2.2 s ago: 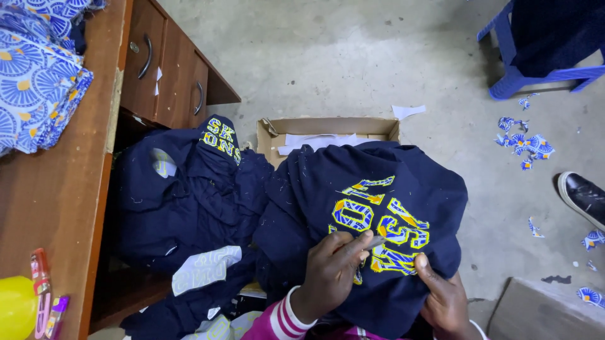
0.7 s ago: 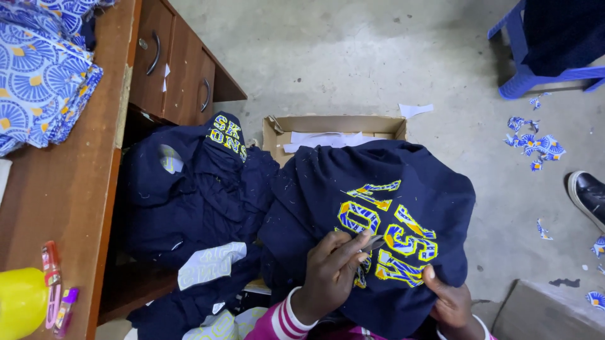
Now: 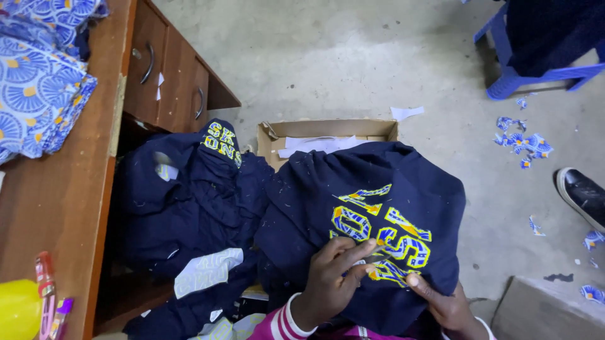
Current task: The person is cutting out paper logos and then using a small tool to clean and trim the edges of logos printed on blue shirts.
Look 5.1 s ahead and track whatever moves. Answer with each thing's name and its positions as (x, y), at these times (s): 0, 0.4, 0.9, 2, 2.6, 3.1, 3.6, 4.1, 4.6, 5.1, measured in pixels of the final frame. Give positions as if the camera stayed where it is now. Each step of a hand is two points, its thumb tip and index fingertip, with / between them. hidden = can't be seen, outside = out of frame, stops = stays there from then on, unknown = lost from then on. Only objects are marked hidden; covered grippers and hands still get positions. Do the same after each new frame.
navy shirt with ISK LIONS logo: (367, 229) (367, 231) (367, 230) (367, 213) (366, 219) (366, 225) (365, 229) (365, 226) (361, 231) (365, 227)
red-handled thread snips: (367, 258) (378, 256) (379, 259) (362, 248) (350, 255) (344, 276) (357, 290) (368, 303) (342, 285) (344, 282)
left hand: (371, 264)/(373, 241) (373, 257)/(381, 245) (380, 263)/(387, 244) (360, 240)/(380, 219) (334, 251)/(351, 236) (365, 265)/(365, 250) (340, 264)/(340, 267) (362, 298)/(375, 290) (359, 274)/(351, 267) (338, 260)/(337, 258)
right hand: (409, 275)/(406, 246) (408, 278)/(406, 247) (441, 264)/(409, 237) (435, 218)/(421, 200) (410, 257)/(400, 239) (413, 262)/(402, 245) (407, 270)/(394, 245) (376, 266)/(373, 255) (369, 262)/(372, 242) (379, 274)/(376, 255)

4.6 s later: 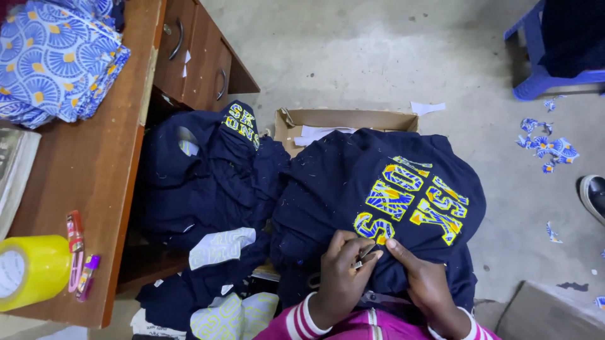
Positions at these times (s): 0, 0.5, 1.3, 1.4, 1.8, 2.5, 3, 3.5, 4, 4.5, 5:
red-handled thread snips: (361, 261) (363, 258) (367, 253) (367, 253) (369, 252) (367, 252) (370, 252) (371, 248) (371, 249) (371, 251) (340, 232)
left hand: (378, 252)/(371, 244) (359, 236)/(357, 235) (360, 265)/(362, 245) (360, 265)/(362, 245) (360, 264)/(366, 244) (362, 265)/(363, 243) (366, 261)/(366, 238) (365, 257)/(367, 237) (366, 258)/(369, 238) (372, 259)/(378, 240) (341, 241)/(340, 221)
right hand: (389, 241)/(391, 223) (396, 256)/(394, 237) (394, 249)/(396, 236) (394, 248)/(396, 234) (394, 244)/(396, 230) (392, 254)/(394, 236) (399, 266)/(390, 248) (406, 274)/(393, 250) (401, 261)/(399, 242) (408, 273)/(405, 246) (412, 246)/(403, 230)

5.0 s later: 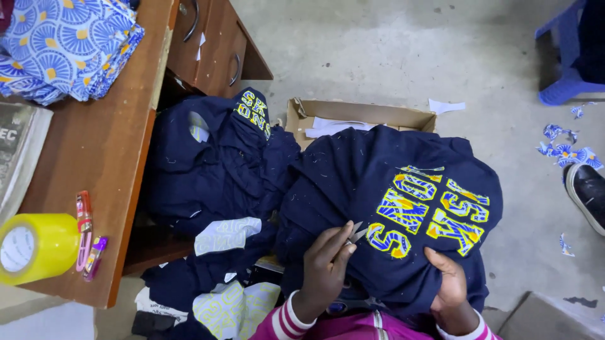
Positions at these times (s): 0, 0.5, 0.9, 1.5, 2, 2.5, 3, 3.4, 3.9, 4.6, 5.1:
red-handled thread snips: (353, 236) (358, 246) (356, 245) (359, 245) (358, 243) (358, 250) (358, 251) (359, 253) (354, 243) stops
left hand: (353, 245)/(354, 224) (356, 253)/(358, 234) (353, 253)/(354, 233) (357, 256)/(357, 236) (355, 255)/(354, 235) (356, 260)/(354, 240) (356, 262)/(357, 242) (356, 265)/(356, 243) (344, 248)/(363, 234) (346, 248)/(369, 237) (351, 245)/(370, 237)
right hand: (424, 253)/(416, 235) (436, 255)/(423, 234) (437, 257)/(424, 235) (435, 264)/(426, 238) (435, 266)/(427, 239) (442, 261)/(426, 239) (427, 256)/(417, 239) (437, 263)/(426, 245) stops

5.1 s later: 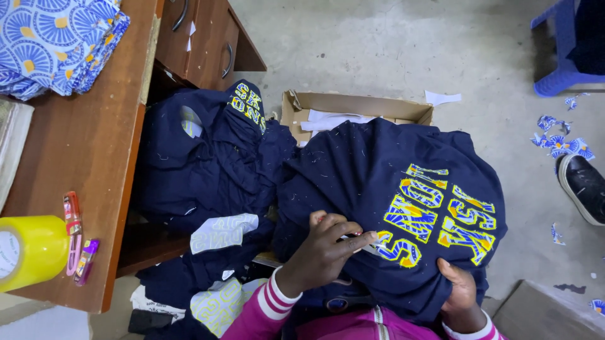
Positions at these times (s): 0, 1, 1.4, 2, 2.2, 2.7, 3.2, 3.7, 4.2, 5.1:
navy shirt with ISK LIONS logo: (391, 213) (393, 213) (393, 216) (392, 217) (393, 217) (404, 212) (388, 209) (393, 209) (391, 208) (387, 210)
red-handled thread snips: (361, 242) (365, 239) (349, 243) (332, 196) (390, 285) (362, 148) (387, 275) (379, 223) (388, 215) (393, 224)
left hand: (355, 244)/(375, 236) (362, 239)/(379, 234) (354, 235)/(363, 226) (337, 195)/(337, 169) (381, 278)/(417, 266) (370, 152)/(365, 124) (403, 270)/(424, 270) (393, 226)/(387, 194) (390, 221)/(387, 193) (392, 230)/(389, 209)
right hand: (442, 260)/(430, 237) (442, 258)/(429, 236) (396, 283)/(392, 250) (413, 308)/(417, 299) (451, 263)/(432, 277) (447, 250)/(447, 227) (418, 212)/(409, 202) (459, 237)/(427, 209) (456, 231)/(426, 214) (450, 228)/(426, 214)

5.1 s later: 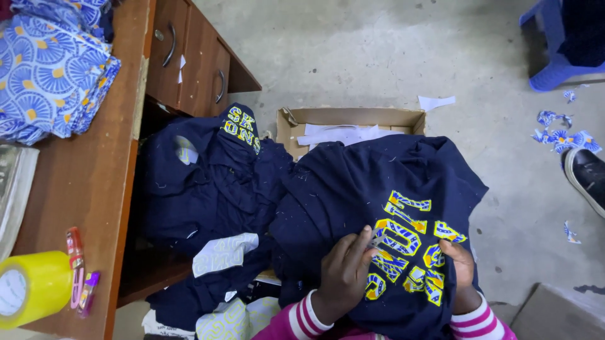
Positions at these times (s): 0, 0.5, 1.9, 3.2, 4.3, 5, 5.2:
red-handled thread snips: (372, 243) (373, 232) (372, 225) (374, 236) (383, 242) (381, 248) (385, 242)
left hand: (372, 249)/(367, 229) (369, 241)/(370, 222) (368, 232)/(370, 214) (372, 242)/(375, 223) (381, 249)/(385, 231) (379, 251)/(389, 237) (382, 249)/(385, 231)
right hand: (439, 240)/(416, 226) (421, 262)/(407, 248) (428, 272)/(410, 246) (431, 260)/(429, 250) (428, 237)/(417, 228) (429, 241)/(420, 233) (430, 248)/(425, 238)

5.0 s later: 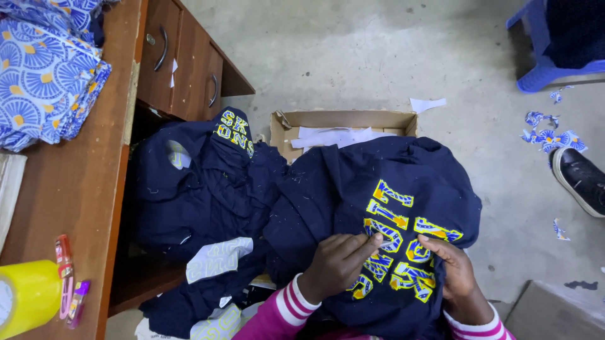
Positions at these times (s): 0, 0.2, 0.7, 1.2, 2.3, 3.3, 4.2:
navy shirt with ISK LIONS logo: (373, 225) (373, 223) (372, 222) (372, 223) (378, 226) (383, 229) (362, 262)
red-handled thread snips: (373, 247) (378, 241) (375, 242) (376, 241) (394, 255) (186, 222) (71, 273)
left hand: (372, 250)/(381, 236) (375, 248)/(377, 230) (372, 249)/(376, 232) (363, 246)/(379, 234) (391, 263)/(397, 246) (192, 232)/(196, 227) (335, 280)/(349, 276)
right hand: (421, 240)/(413, 232) (423, 247)/(418, 237) (421, 237)/(407, 225) (427, 252)/(422, 237) (423, 238)/(417, 216) (408, 199)/(412, 204) (358, 280)/(343, 229)

